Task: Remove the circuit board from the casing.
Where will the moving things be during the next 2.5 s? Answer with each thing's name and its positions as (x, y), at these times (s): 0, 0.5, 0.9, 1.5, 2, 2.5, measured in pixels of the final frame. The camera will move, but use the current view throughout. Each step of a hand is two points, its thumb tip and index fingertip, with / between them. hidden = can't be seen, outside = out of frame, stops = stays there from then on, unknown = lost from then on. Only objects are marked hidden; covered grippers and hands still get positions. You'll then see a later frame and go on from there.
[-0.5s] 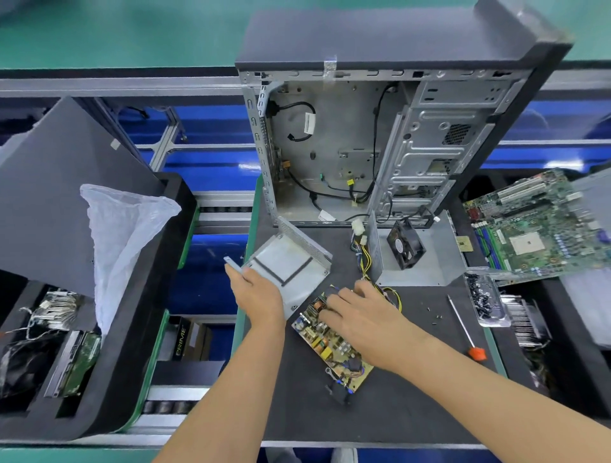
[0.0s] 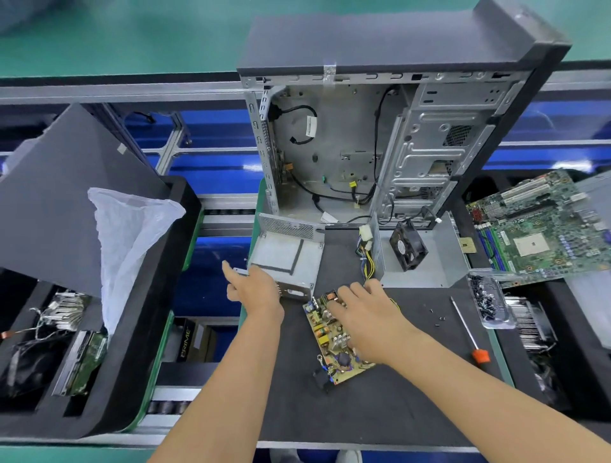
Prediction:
yellow power supply circuit board with wires: (336, 339) (328, 331) (320, 328) (322, 325) stops
left hand: (249, 271)/(224, 263) (254, 261)/(242, 264) (254, 259)/(241, 263) (248, 270)/(232, 275) (291, 386)/(268, 348) (321, 401)/(276, 358)
right hand: (352, 337)/(338, 304) (326, 329)/(327, 298) (319, 327)/(318, 297) (311, 338)/(314, 285) (389, 394)/(404, 358) (376, 390)/(389, 348)

